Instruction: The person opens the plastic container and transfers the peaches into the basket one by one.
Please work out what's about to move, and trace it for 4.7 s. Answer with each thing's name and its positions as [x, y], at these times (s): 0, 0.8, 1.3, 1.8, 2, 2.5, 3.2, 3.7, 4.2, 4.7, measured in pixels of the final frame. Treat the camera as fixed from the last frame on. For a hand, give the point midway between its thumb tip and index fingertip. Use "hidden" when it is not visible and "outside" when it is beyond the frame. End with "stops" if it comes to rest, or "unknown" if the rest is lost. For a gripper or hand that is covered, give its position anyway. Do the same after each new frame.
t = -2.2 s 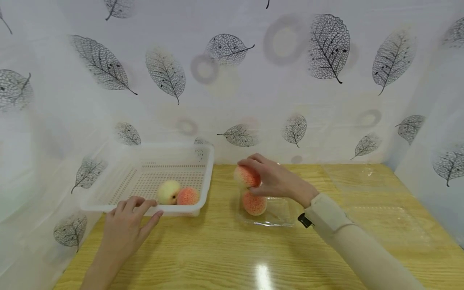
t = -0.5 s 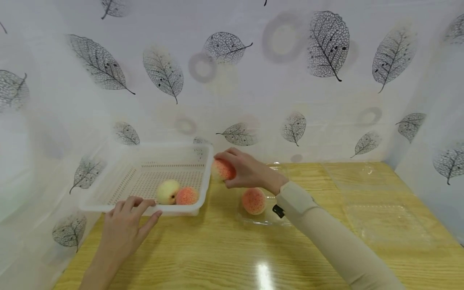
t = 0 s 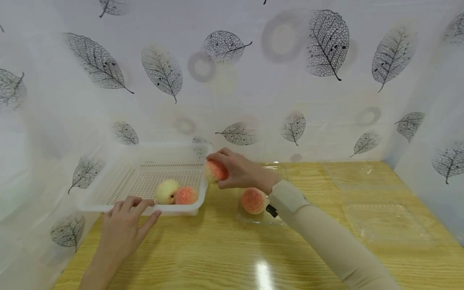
red and yellow peach: [216, 170] [203, 169] [195, 169] [191, 168] [189, 169] [187, 169] [184, 172] [181, 171] [179, 170] [178, 172]
right hand: [213, 172] [200, 170] [192, 170] [188, 169] [186, 170] [183, 172] [180, 173] [177, 173] stops

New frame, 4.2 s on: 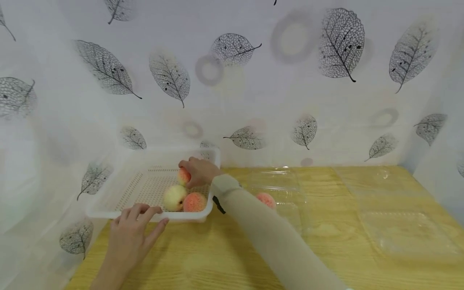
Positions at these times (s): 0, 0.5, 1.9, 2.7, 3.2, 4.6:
red and yellow peach: [187, 176] [186, 178] [202, 178] stops
right hand: [182, 177] [182, 178] [207, 161] [236, 166] [246, 174] [268, 202]

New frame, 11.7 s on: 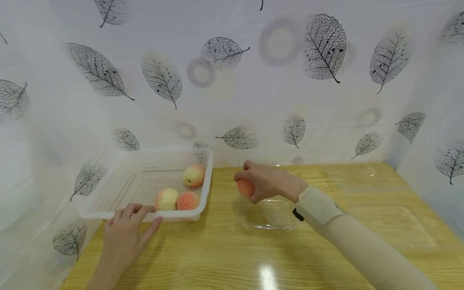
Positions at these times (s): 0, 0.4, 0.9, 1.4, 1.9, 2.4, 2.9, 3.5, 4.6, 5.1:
red and yellow peach: [246, 187] [239, 184] [230, 182] [220, 182] [214, 181] [206, 177] [199, 172] [191, 170] [180, 176] [180, 183]
right hand: [244, 191] [236, 189] [226, 187] [215, 186] [210, 185] [201, 182] [194, 175] [184, 175] [175, 179] [176, 184]

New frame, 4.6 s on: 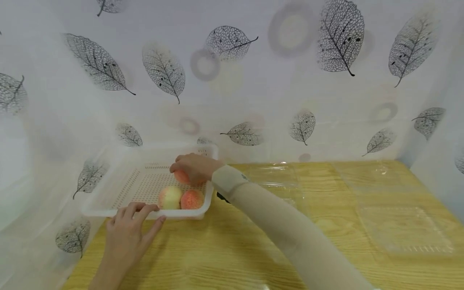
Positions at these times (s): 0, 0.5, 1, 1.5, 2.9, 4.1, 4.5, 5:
red and yellow peach: [183, 175] [184, 181] [183, 184] stops
right hand: [178, 178] [180, 183] [178, 181] [181, 183] [181, 184] [193, 186] [208, 183] [229, 182]

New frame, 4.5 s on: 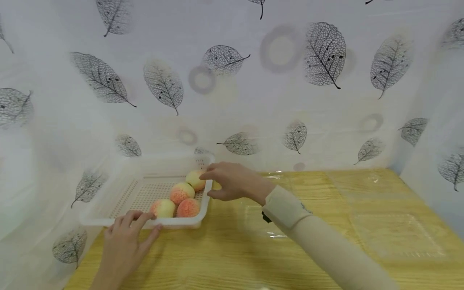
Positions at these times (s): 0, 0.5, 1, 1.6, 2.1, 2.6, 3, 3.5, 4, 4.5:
clear plastic clamshell container: [378, 209] [378, 209] [378, 209] [378, 209] [378, 209] [378, 209] [382, 211] [396, 226] [344, 207] [346, 198]
right hand: [204, 189] [224, 188] [249, 187] [281, 189] [298, 195] [338, 207] [354, 214] [371, 235] [378, 236] [372, 221]

